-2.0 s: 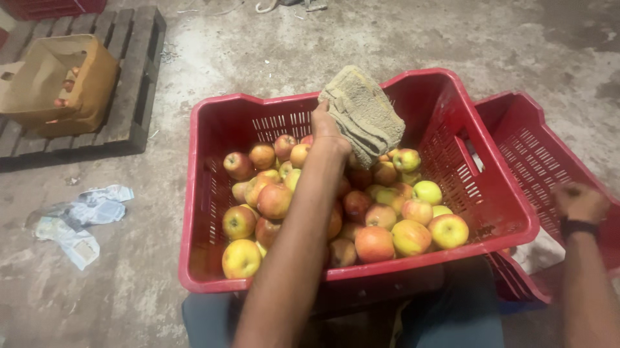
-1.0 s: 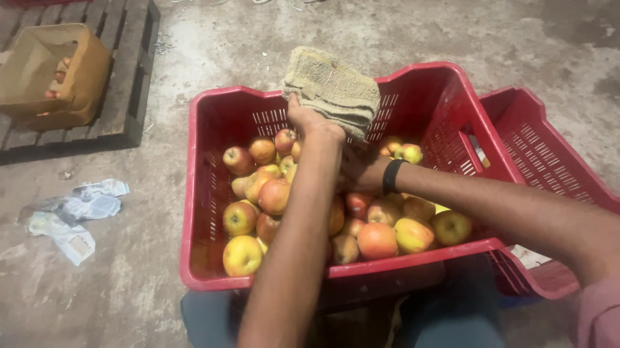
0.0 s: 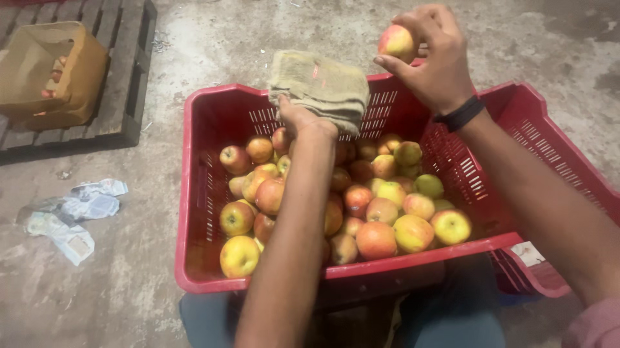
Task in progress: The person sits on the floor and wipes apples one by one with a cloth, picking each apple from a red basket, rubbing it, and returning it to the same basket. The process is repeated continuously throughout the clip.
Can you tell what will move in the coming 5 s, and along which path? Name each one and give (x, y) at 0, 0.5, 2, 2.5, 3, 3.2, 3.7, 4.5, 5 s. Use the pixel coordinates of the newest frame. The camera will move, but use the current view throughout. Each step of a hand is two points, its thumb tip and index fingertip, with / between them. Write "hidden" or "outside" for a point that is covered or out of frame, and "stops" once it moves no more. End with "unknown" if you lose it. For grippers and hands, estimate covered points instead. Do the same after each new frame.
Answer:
beige folded cloth: (320, 87) (334, 91) (347, 96) (344, 104) (341, 101) (336, 87) (356, 111) (344, 94) (332, 88)
small red-yellow apple: (397, 44) (344, 101) (353, 109) (354, 101) (360, 95) (357, 110) (351, 87) (359, 102) (352, 98)
left hand: (283, 95)/(303, 77) (310, 96)/(333, 88) (318, 99)/(337, 86) (315, 96)/(334, 81) (315, 100)/(335, 86) (316, 97)/(336, 83) (323, 98)/(345, 86) (318, 97)/(336, 83) (313, 96)/(332, 82)
right hand: (379, 66)/(392, 31) (356, 120)/(341, 83) (354, 100)/(356, 96) (356, 101)/(356, 87) (356, 110)/(355, 78) (350, 94)/(361, 98) (353, 98)/(355, 65) (365, 102)/(355, 79) (352, 114)/(349, 77)

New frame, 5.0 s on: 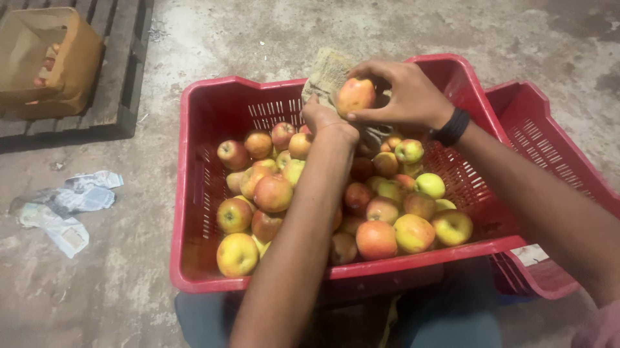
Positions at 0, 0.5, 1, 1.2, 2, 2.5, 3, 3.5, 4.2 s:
beige folded cloth: (334, 87) (335, 89) (341, 90) (339, 83) (361, 108) (364, 109) (360, 100) (362, 108) (363, 109)
small red-yellow apple: (356, 98) (361, 100) (368, 91) (364, 107) (363, 89) (368, 93) (376, 102) (368, 102) (368, 91)
left hand: (314, 95)/(334, 80) (314, 94)/(333, 79) (313, 91)/(333, 75) (315, 94)/(333, 80) (328, 89)/(352, 78) (332, 85)/(357, 76) stops
right hand: (355, 114)/(353, 76) (361, 111)/(354, 79) (366, 116)/(358, 72) (364, 125)/(353, 87) (373, 104)/(367, 70) (375, 113)/(362, 77) (374, 117)/(362, 82) (372, 116)/(363, 79) (369, 113)/(357, 68)

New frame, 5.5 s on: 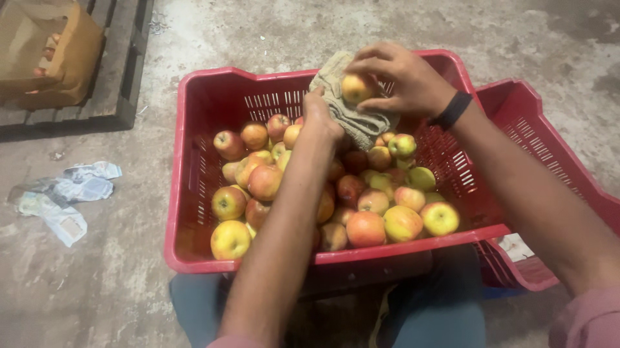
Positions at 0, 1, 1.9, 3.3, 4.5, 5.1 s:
small red-yellow apple: (358, 88) (350, 84) (349, 84) (355, 69) (360, 78) (361, 60)
left hand: (324, 85)/(346, 74) (320, 77)/(346, 68) (323, 74)/(352, 77) (328, 75)/(353, 72) (333, 77)/(360, 77) (335, 80)/(359, 72)
right hand: (360, 108)/(350, 66) (354, 98)/(349, 63) (361, 106)/(348, 63) (356, 96)/(350, 52) (363, 97)/(355, 62) (354, 87)/(360, 46)

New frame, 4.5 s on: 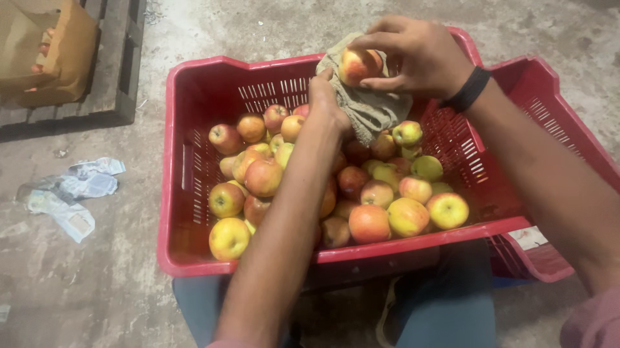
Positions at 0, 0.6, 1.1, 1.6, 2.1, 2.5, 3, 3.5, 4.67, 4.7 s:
small red-yellow apple: (359, 67) (360, 47) (357, 44) (359, 65) (391, 76) (370, 80) (359, 70) (359, 72) (362, 61) (361, 64)
right hand: (362, 87)/(353, 49) (353, 76)/(358, 31) (353, 75)/(357, 24) (362, 84)/(349, 39) (368, 80)/(363, 59) (372, 76)/(365, 57) (359, 84)/(361, 43) (361, 91)/(349, 46) (367, 87)/(356, 28) (366, 88)/(353, 34)

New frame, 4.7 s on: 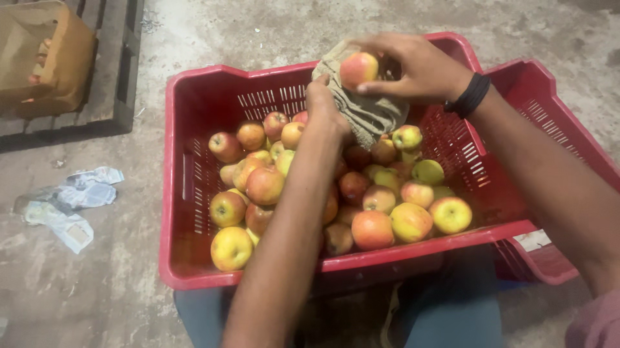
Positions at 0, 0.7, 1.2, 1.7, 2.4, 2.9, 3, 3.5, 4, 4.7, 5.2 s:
beige folded cloth: (360, 99) (342, 79) (351, 90) (355, 85) (348, 82) (349, 76) (352, 80) (341, 81) (332, 74) stops
small red-yellow apple: (359, 72) (359, 100) (556, 43) hidden hidden hidden hidden hidden hidden hidden hidden
large red-orange apple: (372, 230) (372, 230) (372, 230) (372, 230) (369, 235) (397, 58) (369, 71) (352, 89) (350, 85) (347, 90) (352, 86)
left hand: (329, 71)/(354, 62) (326, 82)/(346, 76) (316, 76)/(337, 64) (319, 70)/(340, 62) (308, 70)/(329, 58) (315, 69)/(335, 56) (321, 65)/(342, 54) (320, 73)/(338, 62) (314, 82)/(329, 67) (312, 76)/(329, 62) (314, 81)/(332, 65)
right hand: (364, 95)/(351, 42) (357, 120)/(334, 93) (528, 60)/(546, 49) (548, 157)/(564, 161) (397, 249)/(343, 227) (409, 88)/(393, 32) (382, 90)/(362, 40) (363, 82)/(347, 57) (357, 93)/(348, 64) (359, 84)/(349, 61) (354, 88)/(347, 63)

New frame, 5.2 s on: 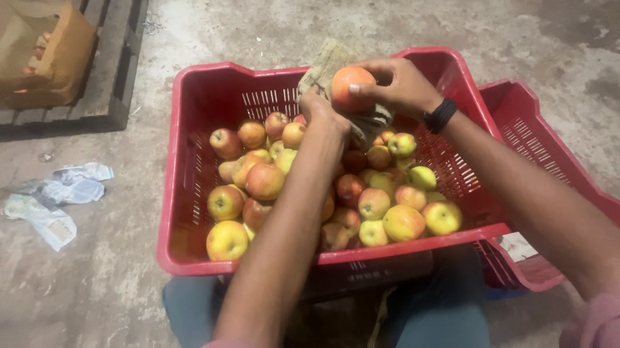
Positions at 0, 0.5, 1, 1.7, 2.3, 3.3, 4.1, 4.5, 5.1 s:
right hand: (354, 91)/(347, 69) (352, 96)/(345, 72) (351, 103)/(348, 65) (351, 96)/(352, 60) (364, 86)/(357, 75) (356, 102)/(355, 62) (358, 95)/(355, 69) (365, 109)/(358, 56) (356, 105)/(351, 82)

